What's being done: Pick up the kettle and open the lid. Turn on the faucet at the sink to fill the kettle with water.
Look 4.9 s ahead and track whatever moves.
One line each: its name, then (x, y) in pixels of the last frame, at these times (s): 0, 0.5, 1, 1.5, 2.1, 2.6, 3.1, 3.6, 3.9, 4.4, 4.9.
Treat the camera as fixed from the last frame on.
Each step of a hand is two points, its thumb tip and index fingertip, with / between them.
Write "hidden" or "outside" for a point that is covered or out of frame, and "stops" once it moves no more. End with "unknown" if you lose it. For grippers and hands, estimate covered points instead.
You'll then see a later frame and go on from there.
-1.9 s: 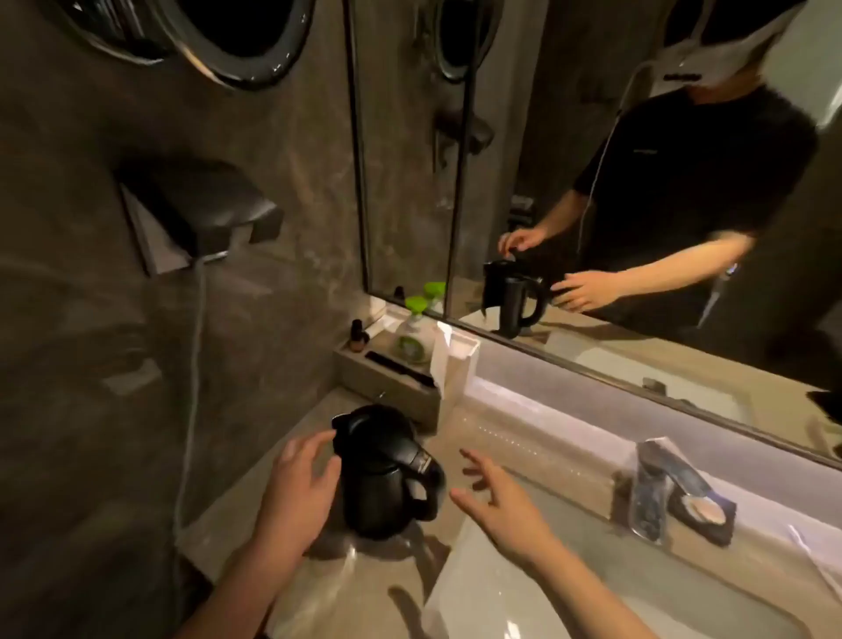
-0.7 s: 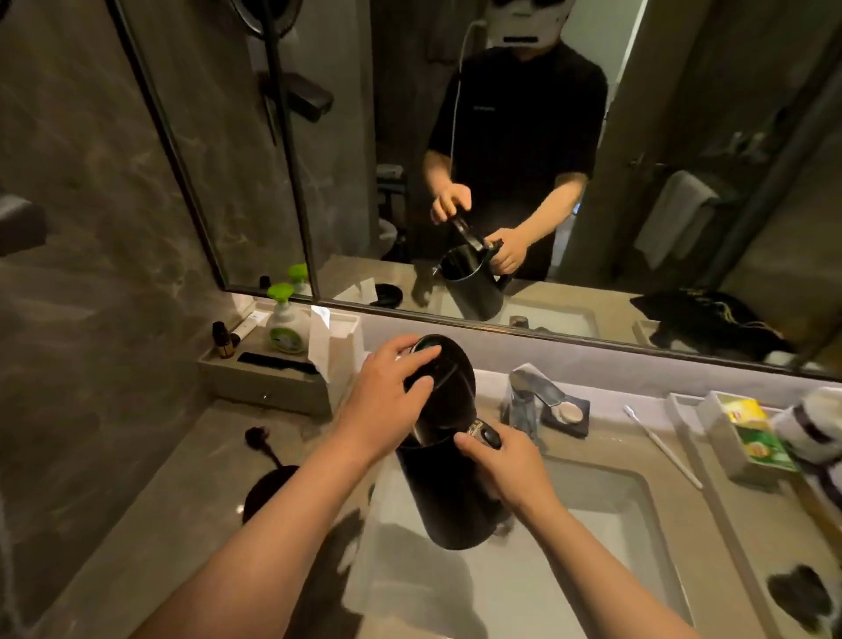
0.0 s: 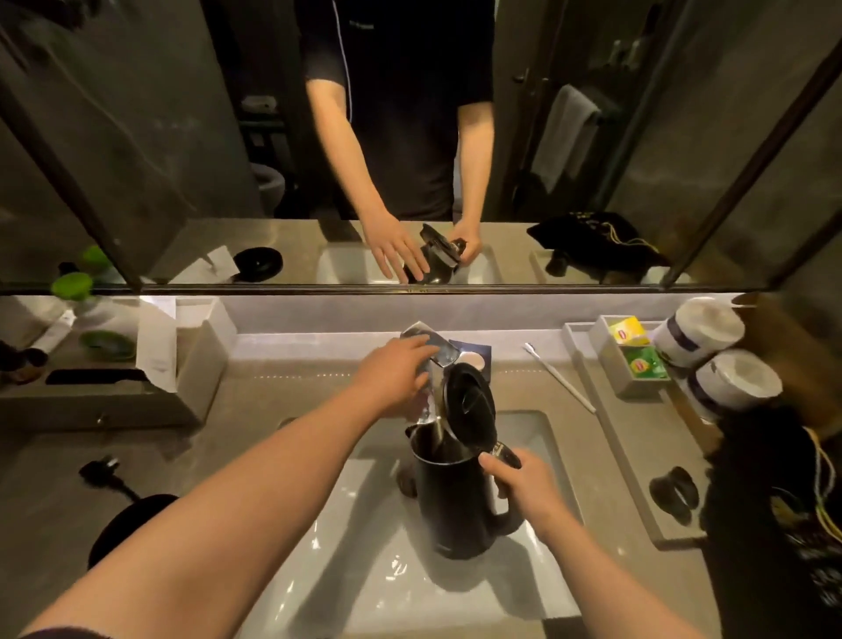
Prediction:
black electric kettle: (454, 487) (446, 473) (442, 471) (438, 470) (436, 471) stops
left hand: (426, 373)/(438, 347) (442, 360)/(444, 351) (439, 347)/(438, 343) (421, 355)/(435, 341) (417, 361)/(434, 342) (412, 361)/(433, 339) (411, 363)/(432, 339) (409, 361)/(430, 335) (410, 362)/(431, 336) stops
right hand: (479, 460)/(493, 478) (476, 444)/(482, 465) (470, 440)/(473, 459) (466, 441)/(469, 458) (464, 443)/(469, 461) (458, 445)/(463, 456) (457, 449)/(466, 461) stops

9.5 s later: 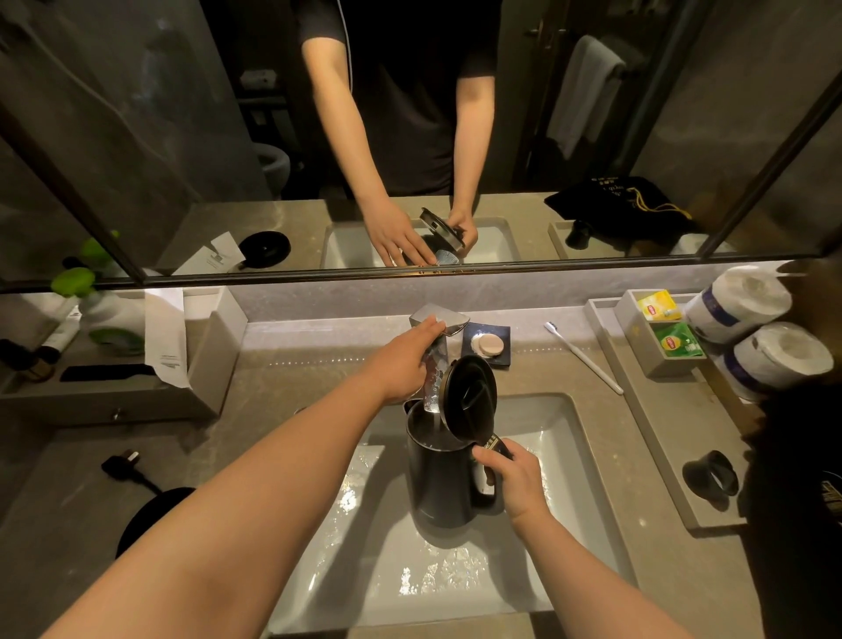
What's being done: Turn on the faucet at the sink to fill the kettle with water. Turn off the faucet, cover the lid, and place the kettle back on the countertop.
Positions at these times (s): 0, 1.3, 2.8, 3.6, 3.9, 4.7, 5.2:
black electric kettle: (443, 465) (447, 464) (448, 473) (525, 487) (513, 478) (268, 495) (68, 558)
left hand: (425, 362)/(441, 318) (425, 355)/(443, 319) (426, 353)/(448, 331) (480, 409)/(492, 388) (465, 403)/(481, 374) (174, 458)/(204, 432) outside
right hand: (475, 453)/(487, 467) (479, 449)/(483, 460) (480, 461)/(493, 474) (579, 482)/(585, 494) (579, 470)/(573, 478) (323, 468)/(330, 459) (142, 508)/(127, 495)

